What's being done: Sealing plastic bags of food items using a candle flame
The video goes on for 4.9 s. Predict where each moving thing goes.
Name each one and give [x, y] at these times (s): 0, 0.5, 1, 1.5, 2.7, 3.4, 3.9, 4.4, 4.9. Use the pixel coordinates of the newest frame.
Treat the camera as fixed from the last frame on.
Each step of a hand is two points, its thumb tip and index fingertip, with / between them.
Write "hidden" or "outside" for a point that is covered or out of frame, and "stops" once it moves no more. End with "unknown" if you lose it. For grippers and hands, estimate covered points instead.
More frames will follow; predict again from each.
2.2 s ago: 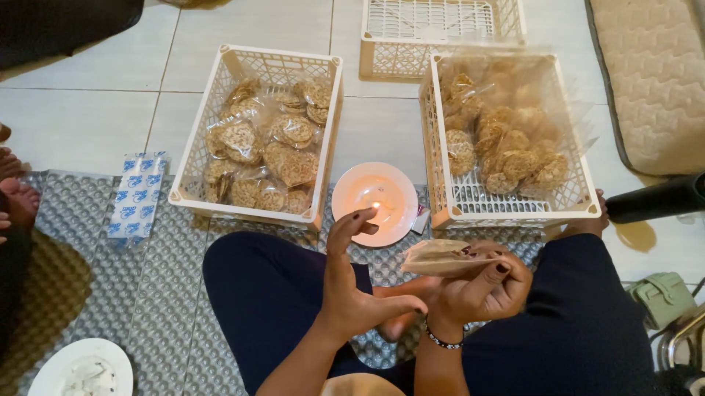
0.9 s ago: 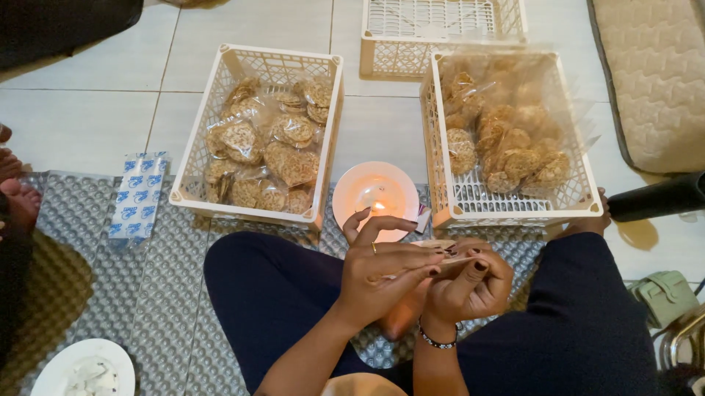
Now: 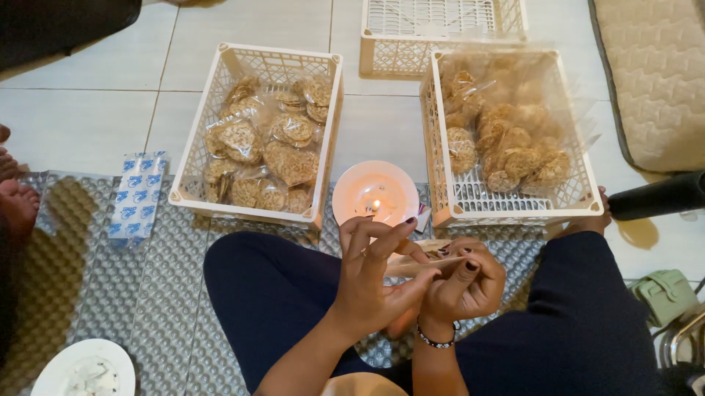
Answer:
clear plastic bag of round crackers: [424, 260] [417, 260] [411, 260] [412, 260] [424, 251] [425, 249] [428, 248] [399, 307] [373, 239]
left hand: [426, 262]/[413, 228] [437, 274]/[404, 219] [432, 273]/[406, 226] [441, 291]/[410, 229] [406, 243]/[409, 239] [396, 235]/[393, 236] [394, 252]/[363, 257] [410, 266]/[408, 260] [365, 244]/[359, 243]
right hand: [474, 262]/[463, 258] [467, 260]/[456, 253] [460, 259]/[450, 254] [458, 259]/[445, 251] [467, 242]/[457, 240] [468, 239]/[460, 239] [481, 230]/[468, 231] [403, 225]/[392, 231] [388, 249]/[381, 230]

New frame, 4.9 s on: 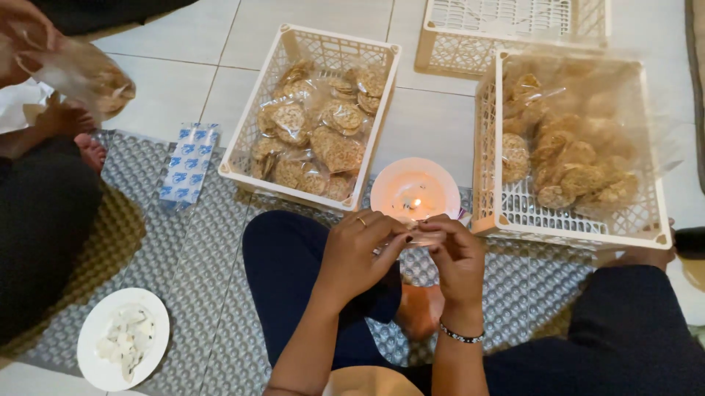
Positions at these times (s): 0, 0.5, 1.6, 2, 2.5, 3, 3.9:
clear plastic bag of round crackers: [416, 234] [424, 231] [417, 251] [414, 248] [415, 247] [412, 243] [409, 244]
left hand: [408, 238]/[403, 236] [407, 234]/[404, 233] [407, 234]/[406, 227] [402, 225]/[402, 221] [399, 223]/[400, 219] [391, 220]/[394, 217] [385, 222]/[387, 219]
right hand: [430, 247]/[424, 227] [455, 213]/[448, 216] [433, 219]/[430, 219] [432, 216]/[427, 213] [432, 215]/[431, 213] [429, 211]/[435, 207] [421, 211]/[427, 207]

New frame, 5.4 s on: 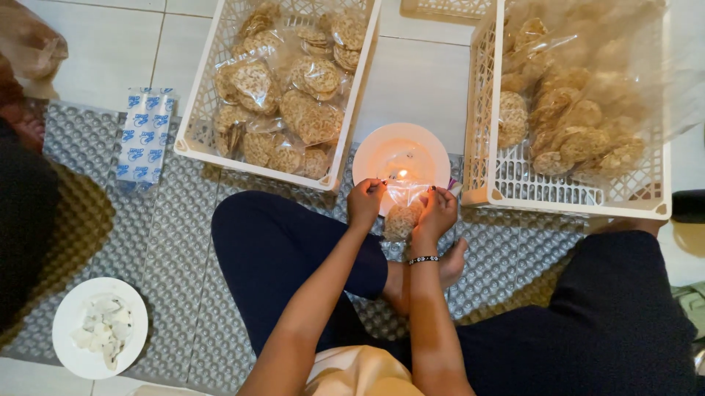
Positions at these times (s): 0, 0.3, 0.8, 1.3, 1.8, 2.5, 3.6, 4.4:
clear plastic bag of round crackers: [401, 215] [402, 214] [402, 215] [404, 217] [403, 215] [401, 218] [356, 201] [243, 32]
left hand: [385, 185]/[383, 184] [384, 183]/[384, 182] [387, 182]/[386, 181] [388, 188]/[385, 186] [392, 179]/[389, 178] [381, 191]/[380, 187] [345, 235]/[332, 205] [303, 174]/[294, 162]
right hand: [432, 190]/[440, 190] [432, 189]/[442, 189] [436, 191]/[443, 191] [437, 195]/[445, 196] [439, 195]/[446, 195] [435, 197]/[442, 198] [399, 203]/[398, 197] [553, 125]/[556, 117]

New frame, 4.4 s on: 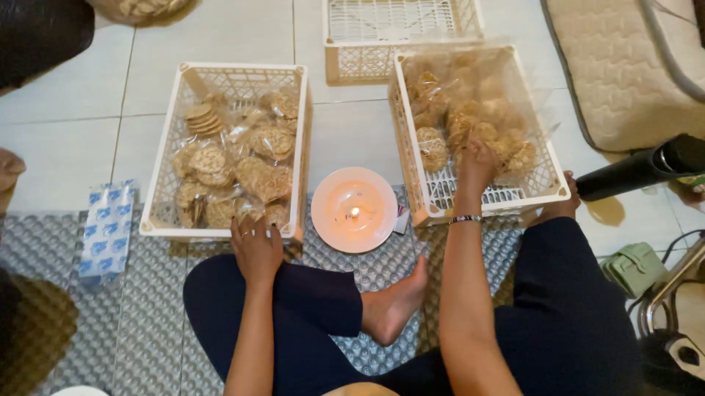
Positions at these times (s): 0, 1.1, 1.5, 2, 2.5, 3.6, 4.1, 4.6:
clear plastic bag of round crackers: [485, 160] [467, 212] [395, 258] [360, 258] [361, 268] [377, 273] [389, 280] [379, 284]
left hand: [274, 228]/[265, 219] [268, 229]/[268, 222] [337, 255]/[324, 227] [343, 254]/[349, 247] [342, 264]/[341, 256] [335, 259]/[341, 254] [361, 261]/[366, 249] [350, 260]/[352, 253]
right hand: [467, 145]/[468, 139] [505, 212]/[542, 210] [423, 253]/[411, 248] [373, 265]/[378, 243] [383, 262]/[380, 259] [396, 252]/[394, 255] [396, 244]/[393, 247] [393, 239]/[389, 244]

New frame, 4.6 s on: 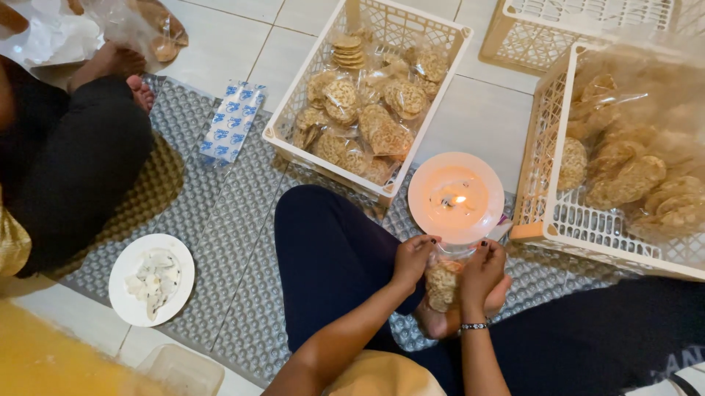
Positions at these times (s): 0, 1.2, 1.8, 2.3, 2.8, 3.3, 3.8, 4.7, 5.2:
clear plastic bag of round crackers: [445, 278] [460, 272] [450, 265] [444, 260] [443, 259] [443, 259] [445, 257] stops
left hand: [431, 243]/[436, 237] [451, 246]/[455, 245] [432, 229]/[440, 224] [419, 224]/[425, 222] [415, 223]/[421, 223] [416, 222]/[419, 221] [420, 220]/[424, 218] [428, 214]/[432, 212] [435, 212]/[439, 211]
right hand: [489, 243]/[482, 247] [491, 235]/[487, 235] [474, 229]/[471, 227] [462, 217]/[458, 219] [458, 217]/[456, 218] [460, 216]/[457, 217] [466, 214]/[462, 215] [474, 216]/[472, 216] [480, 218]/[477, 219]

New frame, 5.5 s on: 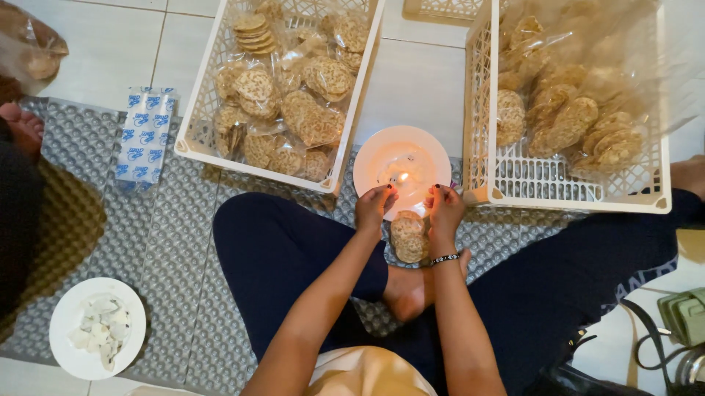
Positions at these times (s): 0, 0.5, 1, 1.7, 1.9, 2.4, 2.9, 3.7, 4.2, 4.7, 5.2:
clear plastic bag of round crackers: [409, 231] [413, 231] [417, 232] [412, 229] [411, 229] [406, 229] [398, 232] [399, 230] [395, 233] [401, 243] [402, 248]
left hand: [390, 188]/[390, 186] [398, 184]/[397, 185] [408, 184]/[406, 187] [395, 186]/[391, 186] [390, 186]/[388, 187] [383, 187]/[382, 188] [370, 200]/[369, 201] [370, 195]/[370, 196] [366, 204]/[365, 203] [378, 220]/[375, 218] [377, 227]/[377, 225]
right hand: [437, 186]/[434, 188] [448, 192]/[445, 194] [457, 200]/[453, 201] [442, 187]/[439, 188] [440, 186]/[437, 187] [434, 183]/[431, 185] [417, 185]/[414, 186] [421, 183]/[417, 184] [416, 189]/[413, 190] [421, 210]/[422, 213] [430, 223]/[429, 221]

